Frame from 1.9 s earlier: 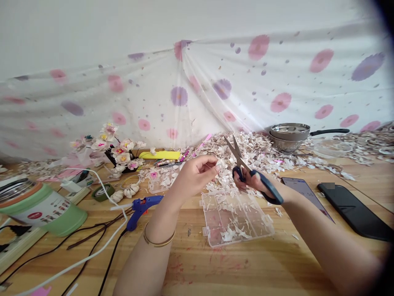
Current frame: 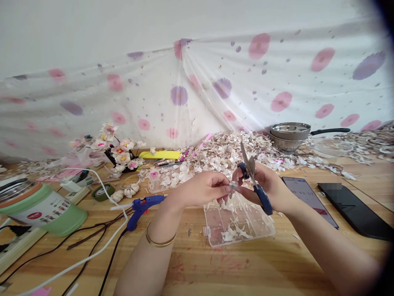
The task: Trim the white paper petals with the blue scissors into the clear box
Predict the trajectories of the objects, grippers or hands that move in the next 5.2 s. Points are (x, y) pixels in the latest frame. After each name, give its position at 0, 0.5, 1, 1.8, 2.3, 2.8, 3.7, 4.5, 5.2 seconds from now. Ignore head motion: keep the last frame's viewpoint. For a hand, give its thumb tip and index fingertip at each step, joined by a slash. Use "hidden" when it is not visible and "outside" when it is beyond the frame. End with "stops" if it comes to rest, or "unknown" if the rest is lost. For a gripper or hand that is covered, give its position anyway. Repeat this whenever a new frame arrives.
blue-handled scissors: (252, 178) (256, 174) (265, 172) (243, 184) (240, 183) (241, 180) (244, 176) (244, 177) (248, 180)
white paper petal: (234, 184) (232, 178) (232, 173) (212, 156) stops
left hand: (238, 190)/(228, 198) (235, 184)/(231, 187) (230, 173)/(228, 172) (212, 156)/(210, 152) (215, 157)/(214, 154) (214, 156)/(214, 152) (209, 159)/(210, 148) (218, 156)/(221, 165) (218, 156)/(219, 166)
right hand: (238, 188)/(241, 182) (238, 181)/(241, 176) (239, 179)/(243, 175) (239, 198)/(231, 192) (238, 196)/(232, 193) (238, 192)/(236, 194) (235, 187)/(242, 189) (235, 190)/(243, 189) (242, 195)/(247, 194)

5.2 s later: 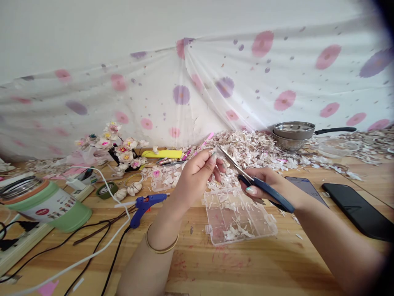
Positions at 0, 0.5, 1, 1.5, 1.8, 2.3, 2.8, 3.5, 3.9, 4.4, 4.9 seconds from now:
blue-handled scissors: (251, 179) (254, 181) (254, 183) (256, 183) (257, 184) (262, 186) (278, 192) (246, 174) (237, 184) (238, 180) (251, 158)
white paper petal: (217, 153) (217, 157) (219, 163) (218, 166) (219, 167) (221, 173) (227, 189) (234, 200) (233, 206) (234, 198) (230, 170)
left hand: (220, 155)/(222, 165) (224, 157)/(221, 168) (224, 163)/(222, 174) (224, 166)/(218, 177) (223, 169)/(218, 179) (228, 175)/(221, 185) (234, 192)/(222, 201) (242, 206)/(228, 213) (242, 216)/(225, 221) (241, 212)/(229, 219) (230, 166)/(231, 175)
right hand: (245, 194)/(249, 193) (248, 196)/(258, 195) (253, 198)/(261, 198) (253, 199)/(263, 199) (255, 199)/(264, 199) (257, 202)/(269, 199) (275, 208)/(289, 204) (239, 200)/(240, 190) (234, 207)/(238, 196) (234, 197)/(238, 191) (236, 176)/(244, 172)

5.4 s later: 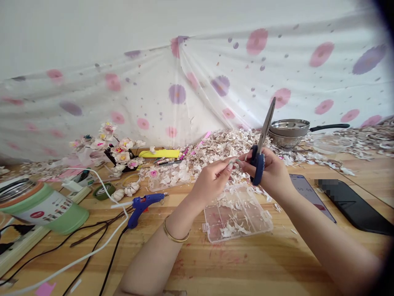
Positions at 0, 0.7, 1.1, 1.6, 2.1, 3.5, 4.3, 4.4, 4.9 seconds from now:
blue-handled scissors: (261, 146) (250, 155) (261, 146) (252, 151) (268, 145) (263, 158) (263, 177) stops
clear plastic compartment box: (236, 213) (236, 213) (236, 213) (236, 213) (236, 213) (235, 216) (240, 234) (240, 233) (240, 228)
white paper petal: (234, 163) (232, 171) (198, 155) hidden hidden hidden hidden hidden hidden
left hand: (233, 167)/(238, 159) (231, 173)/(230, 178) (197, 158)/(196, 161) (162, 166)/(161, 167) (167, 152)/(169, 160) (210, 191)/(217, 193) (216, 203)/(222, 205) (216, 200)/(222, 203) (218, 197)/(221, 199)
right hand: (237, 163)/(247, 159) (236, 173)/(241, 167) (240, 163)/(250, 160) (234, 166)/(243, 164) (254, 159)/(261, 158) (261, 167)/(268, 171) (268, 186)/(271, 186) (267, 186)/(270, 185) (266, 184)/(269, 183)

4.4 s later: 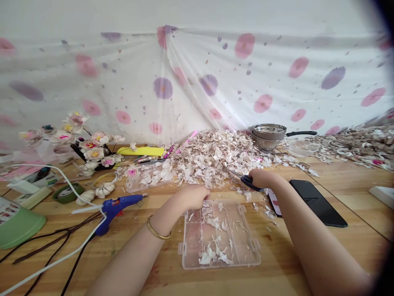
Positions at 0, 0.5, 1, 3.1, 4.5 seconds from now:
blue-handled scissors: (243, 177) (243, 176) (245, 171) (229, 273) (234, 267)
white paper petal: hidden hidden hidden (204, 234) (215, 231)
left hand: (198, 201)/(204, 204) (200, 198)/(203, 199) (204, 194)/(204, 196) (201, 240)/(202, 240) (213, 233)/(218, 236)
right hand: (248, 186)/(250, 185) (247, 184)/(249, 183) (248, 184)/(249, 182) outside/(201, 283) (230, 290)/(222, 286)

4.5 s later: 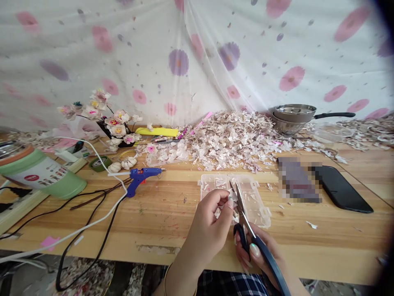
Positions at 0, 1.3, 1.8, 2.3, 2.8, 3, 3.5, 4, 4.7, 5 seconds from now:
blue-handled scissors: (249, 229) (255, 233) (257, 236) (266, 219) (259, 209) (276, 208) (281, 205) (243, 236) (241, 230) (240, 229)
white paper petal: (232, 199) (228, 197) (226, 196) (231, 207) (238, 226) (241, 215) (227, 204) (220, 201) stops
left hand: (231, 200)/(235, 204) (228, 199)/(231, 207) (226, 198)/(226, 208) (228, 208)/(228, 218) (235, 224)/(235, 232) (237, 216)/(238, 225) (229, 207)/(229, 214) (223, 205)/(227, 208) (228, 204)/(231, 211) (228, 203)/(229, 209)
right hand: (246, 244)/(236, 243) (255, 247)/(254, 252) (251, 248)/(258, 254) (260, 228)/(254, 237) (233, 219)/(245, 216) (246, 207)/(254, 211) (267, 210)/(252, 211) (245, 270)/(226, 234) (241, 252)/(224, 242) (240, 252)/(227, 249)

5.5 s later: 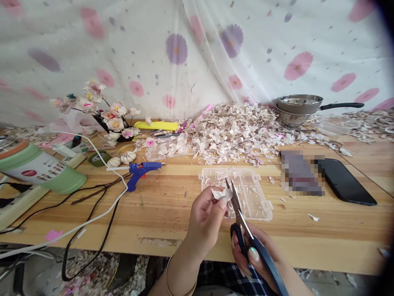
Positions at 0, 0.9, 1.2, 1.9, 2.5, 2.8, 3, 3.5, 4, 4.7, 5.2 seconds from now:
blue-handled scissors: (245, 228) (248, 230) (250, 232) (255, 234) (268, 212) (290, 203) (302, 210) (293, 209) (271, 221) (254, 238) (253, 235)
white paper petal: (222, 194) (222, 194) (222, 193) (221, 192) (242, 225) (248, 217) (249, 216) (246, 210) (234, 204) (231, 194) (233, 197)
left hand: (227, 197)/(228, 202) (225, 197)/(227, 204) (225, 198)/(227, 204) (224, 197)/(224, 207) (239, 231)/(237, 236) (246, 222)/(243, 231) (248, 222)/(241, 229) (245, 217)/(243, 231) (230, 206)/(225, 224) (228, 204)/(229, 222) (231, 203)/(231, 220)
right hand: (244, 247)/(235, 248) (248, 251)/(241, 249) (250, 251)/(245, 251) (252, 249)/(253, 252) (241, 218)/(249, 218) (249, 207)/(257, 211) (253, 205)/(262, 210) (249, 207)/(258, 208) (265, 233)/(247, 230) (264, 270)/(241, 257) (261, 264)/(240, 257)

